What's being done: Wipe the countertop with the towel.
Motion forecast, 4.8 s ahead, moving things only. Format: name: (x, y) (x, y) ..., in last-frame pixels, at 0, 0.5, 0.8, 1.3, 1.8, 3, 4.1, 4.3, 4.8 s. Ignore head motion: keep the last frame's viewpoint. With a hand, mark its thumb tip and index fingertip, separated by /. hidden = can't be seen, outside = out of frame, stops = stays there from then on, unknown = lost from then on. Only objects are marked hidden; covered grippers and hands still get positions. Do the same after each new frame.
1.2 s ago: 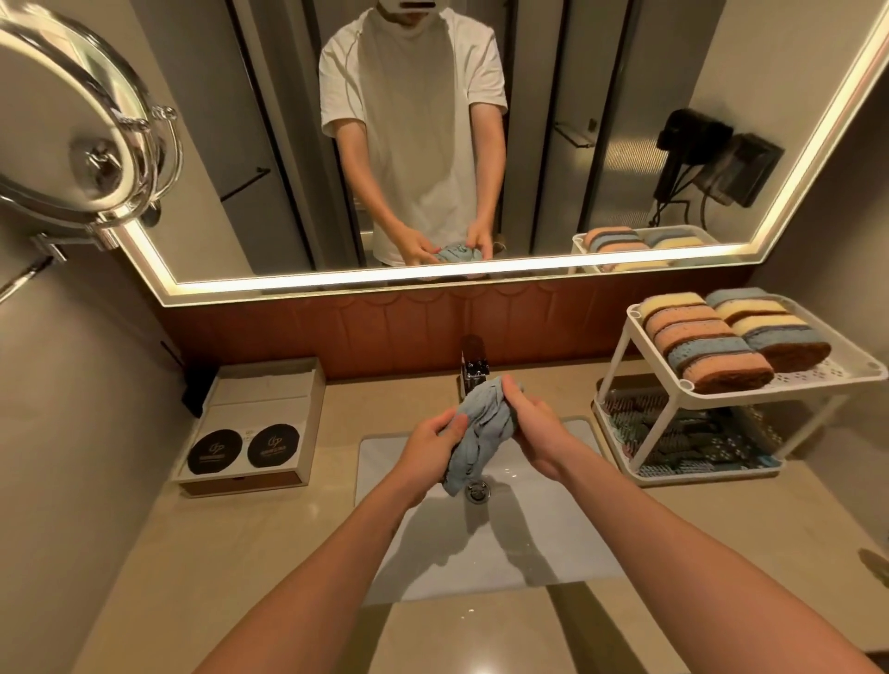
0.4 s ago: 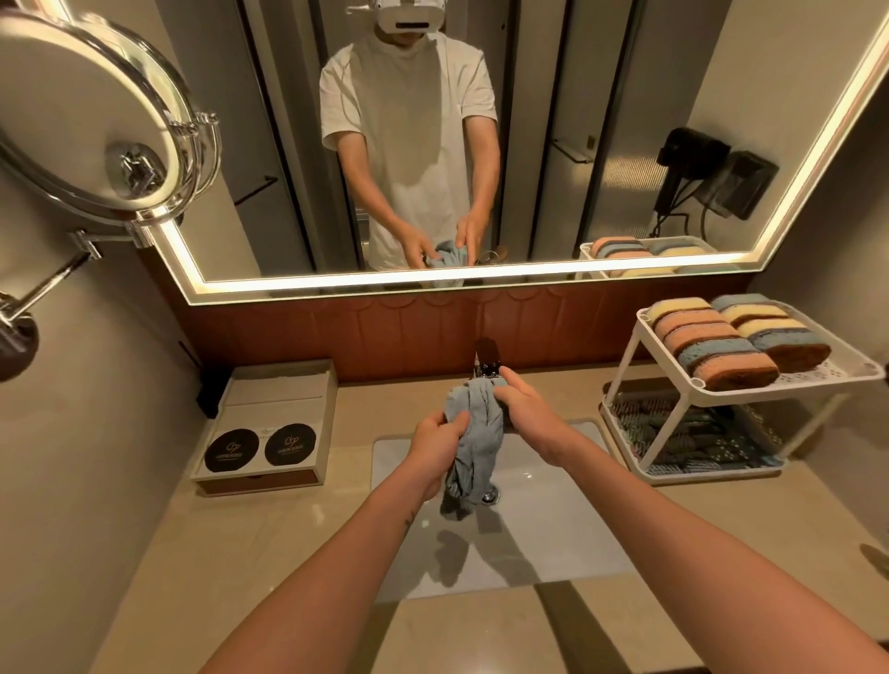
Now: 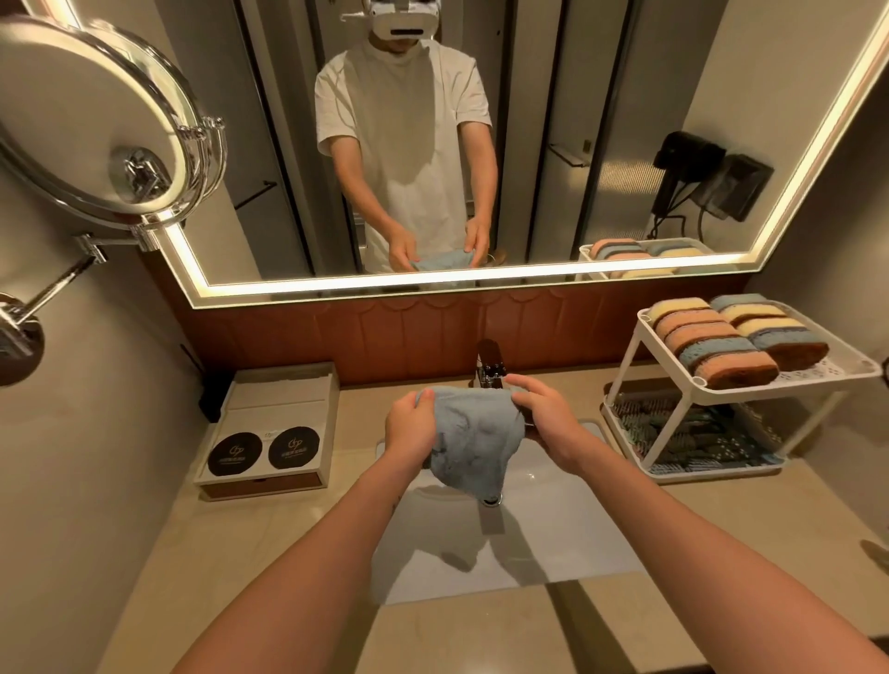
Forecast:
blue towel: (475, 436) (498, 443) (493, 440) (497, 442) (505, 426) (499, 428) (766, 542) (812, 565) (765, 549)
left hand: (425, 388)/(440, 407) (476, 414)/(503, 437) (471, 409)/(460, 403) (475, 416)/(505, 463) (483, 387)/(479, 395) (472, 409)/(461, 408) (738, 492)/(719, 489) (780, 518)/(759, 515) (765, 556)/(755, 527)
right hand: (514, 399)/(502, 383) (505, 385)/(506, 367) (514, 396)/(524, 387) (510, 394)/(514, 365) (531, 379)/(530, 366) (524, 400)/(522, 401) (789, 475)/(787, 466) (818, 496)/(811, 484) (771, 542)/(752, 509)

